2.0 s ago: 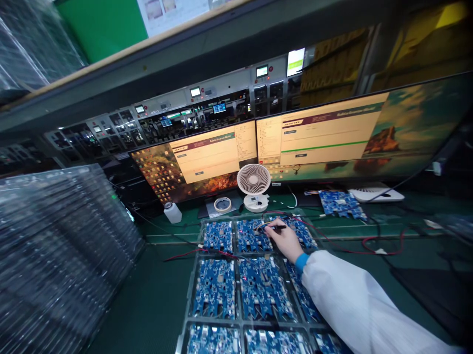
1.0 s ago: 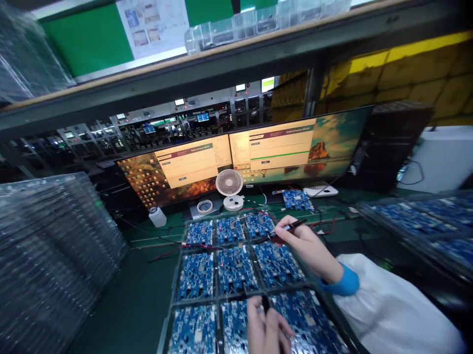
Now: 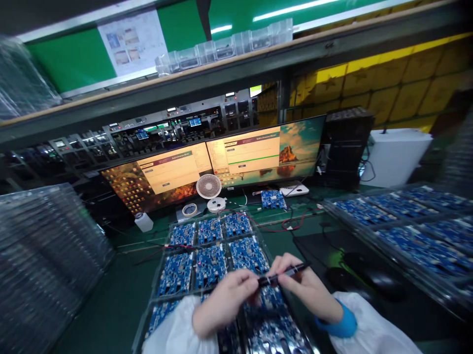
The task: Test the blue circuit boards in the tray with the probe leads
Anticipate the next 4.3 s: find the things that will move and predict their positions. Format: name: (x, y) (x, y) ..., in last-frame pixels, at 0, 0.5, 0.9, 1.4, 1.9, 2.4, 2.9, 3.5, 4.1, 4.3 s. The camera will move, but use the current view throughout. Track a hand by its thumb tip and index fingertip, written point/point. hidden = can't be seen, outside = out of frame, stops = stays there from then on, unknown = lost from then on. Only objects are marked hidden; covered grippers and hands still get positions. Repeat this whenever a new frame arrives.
black marker pen: (281, 274) (300, 247) (296, 247) (296, 246) (302, 243) (291, 249) (304, 259) (291, 255) (294, 256) (299, 257)
red and black probe lead: (248, 217) (248, 217) (249, 215) (249, 218) (255, 217) (268, 253) (270, 238) (268, 264) (271, 258) (274, 259)
left hand: (253, 274)/(254, 281) (217, 225)/(213, 224) (220, 218)/(216, 216) (221, 214)/(217, 213) (219, 210)/(223, 210) (245, 257)/(251, 246) (237, 256)/(233, 262) (233, 218)/(232, 219) (237, 206)/(239, 204) (249, 203)/(251, 201)
right hand: (282, 273)/(281, 274) (298, 242)/(296, 245) (295, 241)/(293, 245) (295, 240)/(293, 245) (296, 240)/(290, 240) (284, 255)/(280, 255) (297, 261)/(297, 269) (287, 263)/(283, 261) (287, 261)/(283, 259) (293, 262)/(286, 258)

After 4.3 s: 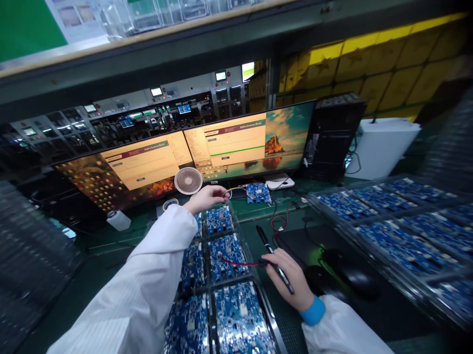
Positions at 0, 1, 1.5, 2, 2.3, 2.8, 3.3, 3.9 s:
black marker pen: (275, 260) (262, 273) (262, 272) (262, 272) (263, 266) (270, 257) (278, 250) (275, 245)
red and black probe lead: (248, 265) (238, 279) (239, 274) (238, 273) (239, 267) (245, 255) (249, 243) (238, 212)
left hand: (227, 200)/(229, 198) (226, 215)/(223, 215) (227, 214)/(224, 214) (226, 215)/(223, 214) (226, 217)/(224, 217) (223, 253)/(226, 252) (223, 233)/(224, 236) (209, 207)/(206, 207)
right hand: (269, 265)/(262, 260) (256, 277)/(250, 277) (257, 275)/(251, 276) (256, 275)/(251, 276) (258, 268)/(250, 266) (265, 260)/(256, 257) (270, 255)/(265, 246) (270, 256)/(264, 245)

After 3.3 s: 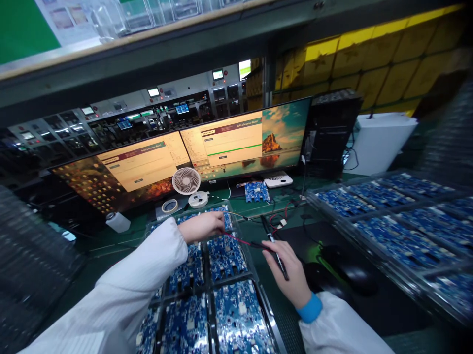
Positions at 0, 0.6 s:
red and black probe lead: (245, 242) (236, 212)
left hand: (221, 232)/(222, 235) (208, 207)/(205, 207)

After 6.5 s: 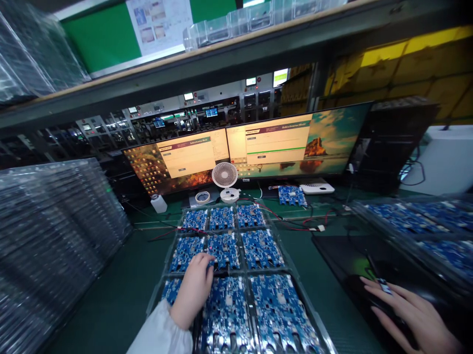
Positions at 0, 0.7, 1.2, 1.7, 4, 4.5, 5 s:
black marker pen: hidden (381, 280) (382, 283) (383, 282) (409, 280) (409, 282) (413, 280)
left hand: (210, 265)/(216, 260) (224, 247)/(226, 252) stops

